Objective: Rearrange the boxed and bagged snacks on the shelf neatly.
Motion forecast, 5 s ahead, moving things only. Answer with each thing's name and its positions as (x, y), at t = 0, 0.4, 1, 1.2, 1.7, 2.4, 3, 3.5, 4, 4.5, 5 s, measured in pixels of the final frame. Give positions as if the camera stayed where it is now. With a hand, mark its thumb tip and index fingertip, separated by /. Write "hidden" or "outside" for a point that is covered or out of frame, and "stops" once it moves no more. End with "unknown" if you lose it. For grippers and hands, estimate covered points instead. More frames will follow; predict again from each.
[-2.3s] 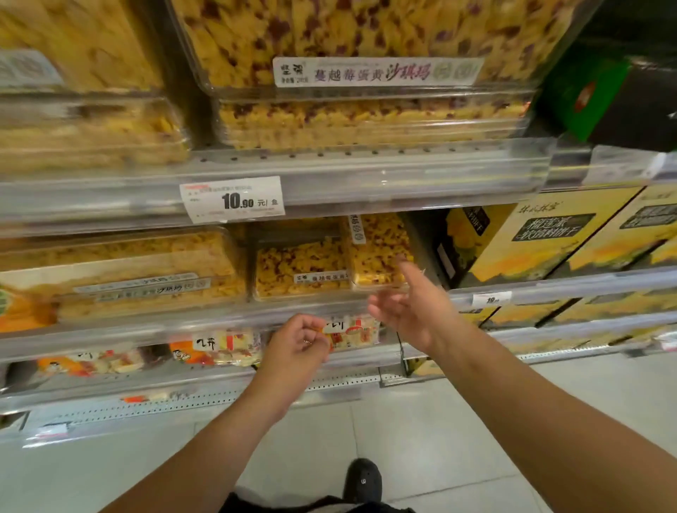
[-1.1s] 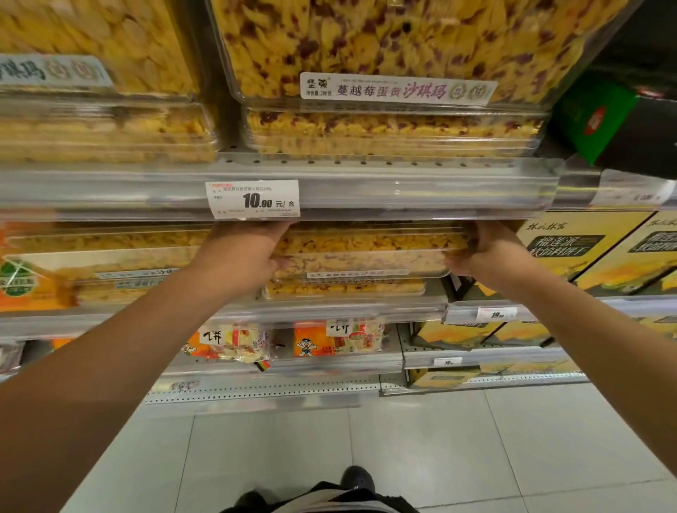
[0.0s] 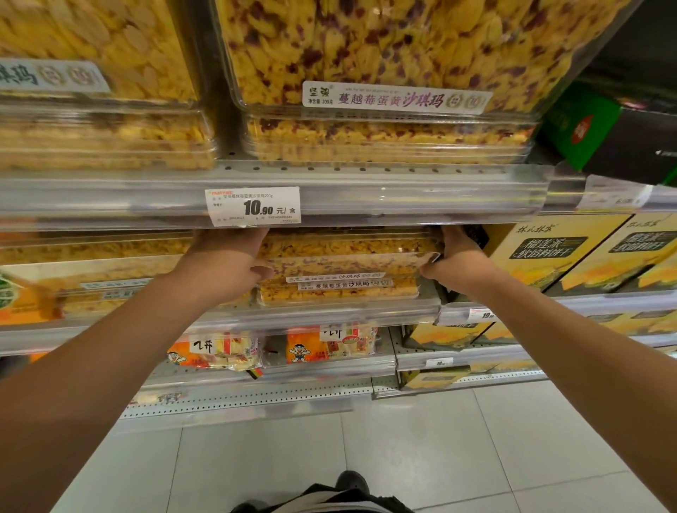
clear box of cranberry sachima: (344, 259) (349, 259) (326, 255) stops
slim black cracker box: (598, 132) (598, 132) (598, 132) (598, 132) (598, 132) (598, 132) (598, 132) (626, 99) outside hidden outside
left hand: (272, 272)/(269, 208) (298, 277)/(293, 213) (496, 311)/(513, 269) (591, 302)/(595, 267) outside outside outside outside outside unknown
right hand: (418, 267)/(425, 227) (424, 273)/(429, 223) (579, 325)/(613, 265) (652, 311)/outside outside unknown

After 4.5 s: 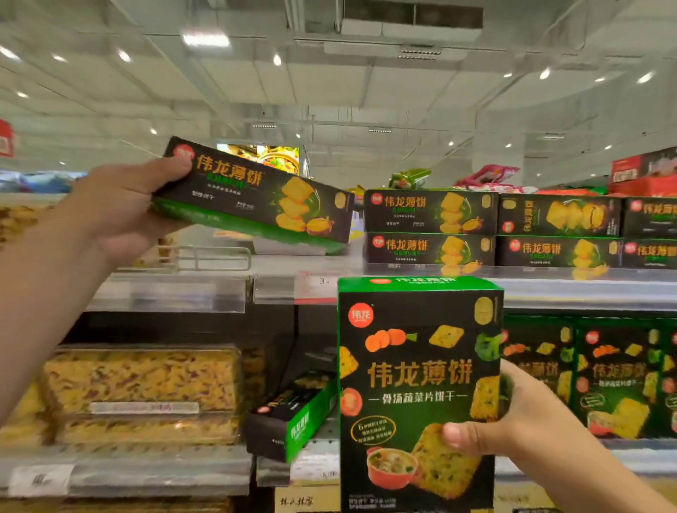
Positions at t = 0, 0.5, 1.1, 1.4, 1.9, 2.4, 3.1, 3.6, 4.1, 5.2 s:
large black and green cracker box: (419, 397) (376, 382) (354, 386) (365, 390) (381, 408) (398, 412) (372, 394) (374, 391) (367, 390) (317, 388)
slim black cracker box: (254, 198) (277, 238) (299, 253) stops
slim black cracker box: (293, 416) (293, 416) (293, 416) (293, 416) (298, 411) (269, 275) (274, 198) (298, 208) stops
left hand: (191, 164)/(193, 167) (232, 233)/(243, 217) (252, 248)/(263, 225) (239, 345)/(253, 332) (292, 504)/(307, 421) (236, 249)/(241, 227) (221, 174)/(226, 183) (252, 195)/(261, 205) (254, 239)/(263, 213) (298, 430)/(265, 374)
right hand: (452, 464)/(450, 371) (390, 447)/(407, 372) (363, 434)/(389, 369) (373, 444)/(406, 374) (377, 458)/(432, 368) (396, 494)/(439, 386) (365, 462)/(414, 374) (367, 465)/(422, 375) (361, 455)/(416, 372) (325, 443)/(366, 388)

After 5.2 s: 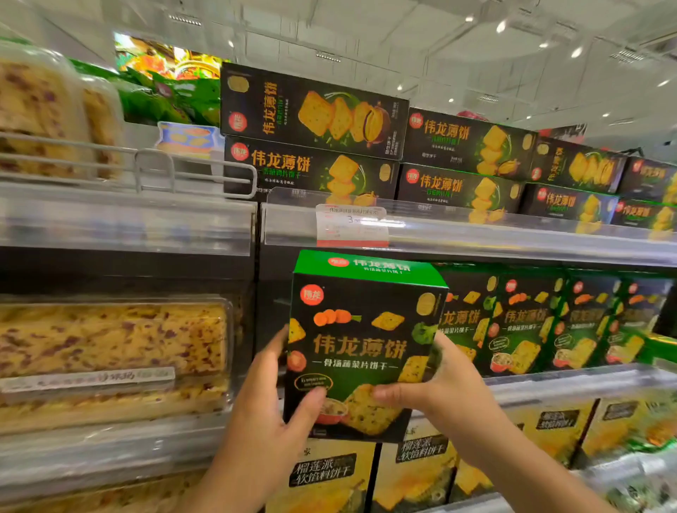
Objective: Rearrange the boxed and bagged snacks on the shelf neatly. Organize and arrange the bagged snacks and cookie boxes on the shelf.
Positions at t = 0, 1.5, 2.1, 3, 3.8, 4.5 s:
large black and green cracker box: (363, 347) (350, 324) (439, 364) hidden hidden hidden
slim black cracker box: (660, 351) (660, 351) (660, 351) (660, 351) (669, 351) outside
left hand: (329, 392)/(300, 333) (325, 384)/(290, 316) outside (650, 472)/(669, 476) outside outside
right hand: (368, 405)/(391, 340) (372, 361)/(384, 345) outside outside outside outside

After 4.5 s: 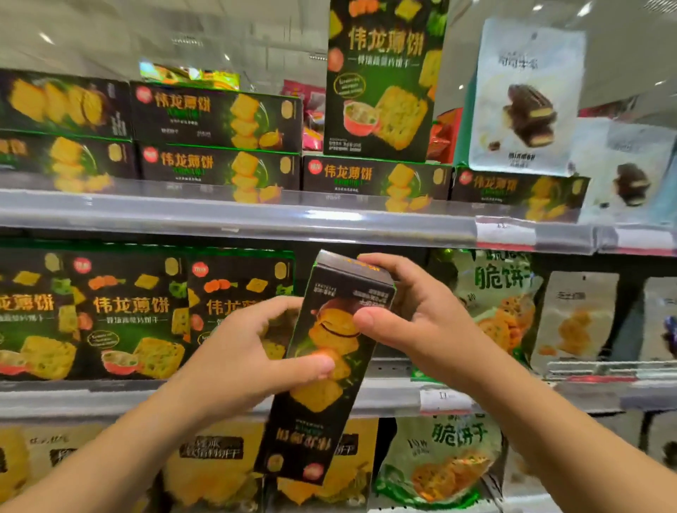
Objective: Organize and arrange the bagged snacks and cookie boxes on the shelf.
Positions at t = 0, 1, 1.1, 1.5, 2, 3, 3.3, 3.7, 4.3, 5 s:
slim black cracker box: (326, 365) (258, 241) (257, 242) (264, 278) (267, 287) (278, 287) (265, 320) (355, 188) (405, 112) (371, 143)
large black and green cracker box: (384, 76) (384, 74) (385, 72) (451, 116) (377, 312) (350, 318) (343, 315) stops
left hand: (334, 369)/(334, 309) (257, 207)/(260, 190) (256, 209)/(259, 191) (262, 253)/(266, 207) (257, 274)/(271, 231) (266, 278)/(267, 244) (271, 306)/(283, 270) (282, 216)/(293, 157) (354, 114)/(359, 83) (342, 128)/(341, 115)
right hand: (355, 321)/(355, 261) (386, 95)/(410, 91) (388, 97)/(408, 88) (434, 190)/(446, 147) (380, 353)/(399, 313) (353, 347)/(379, 300) (280, 284)/(318, 194) (403, 137)/(416, 91) (452, 83)/(468, 57) (419, 124)/(426, 118)

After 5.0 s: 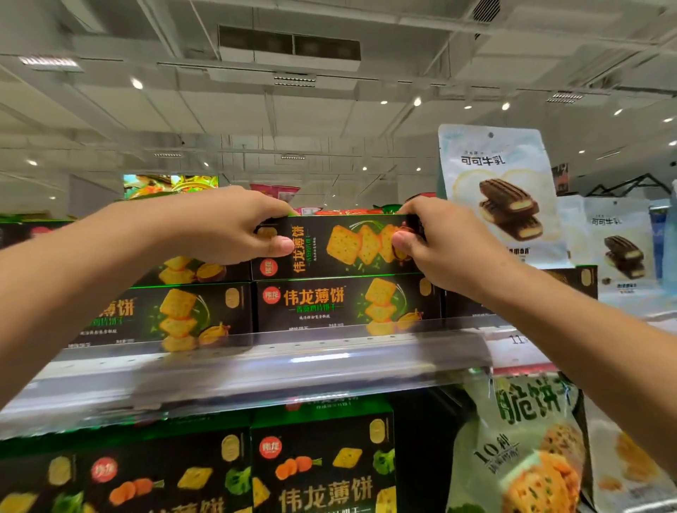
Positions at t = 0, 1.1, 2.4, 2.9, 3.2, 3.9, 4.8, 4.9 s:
slim black cracker box: (341, 245) (302, 239) stops
pale blue cocoa milk snack bag: (502, 196) (502, 196) (508, 193) (662, 161) (659, 191) (622, 243) stops
left hand: (300, 245)/(301, 225) (457, 359)/(445, 335) (510, 345)/(474, 320) (537, 339)/(503, 303) (616, 323)/(573, 301) (611, 318)/(571, 303) (637, 330)/(614, 302) outside
right hand: (391, 228)/(398, 219) (540, 355)/(523, 331) (525, 229)/(522, 221) outside/(668, 186) (671, 232)/(671, 207) (638, 271)/(633, 260) outside outside

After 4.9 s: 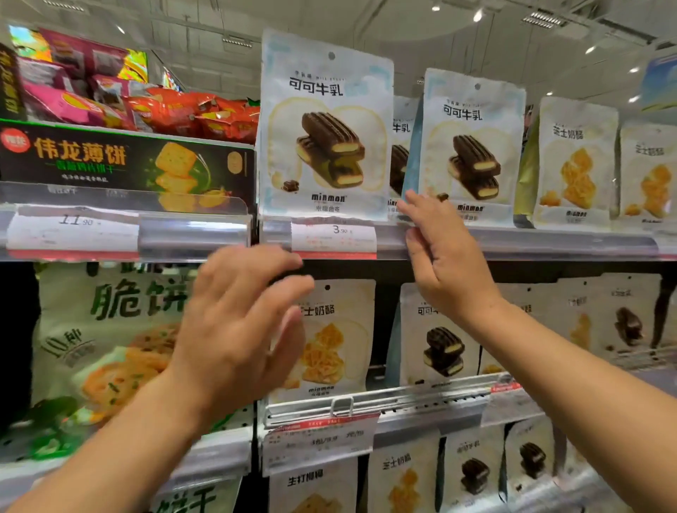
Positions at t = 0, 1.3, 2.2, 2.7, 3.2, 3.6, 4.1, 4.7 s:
white cheese snack bag: (328, 344) (385, 385) outside outside outside outside outside (663, 306)
white cocoa milk snack bag: (629, 315) (629, 315) (629, 315) (629, 315) (629, 315) (634, 321) outside (650, 405)
left hand: (294, 301)/(299, 271) (407, 301)/(408, 265) outside outside outside (644, 284)/(629, 277) outside (661, 360)/(652, 355)
right hand: (408, 232)/(399, 205) (460, 309)/(468, 308) outside outside outside outside outside outside

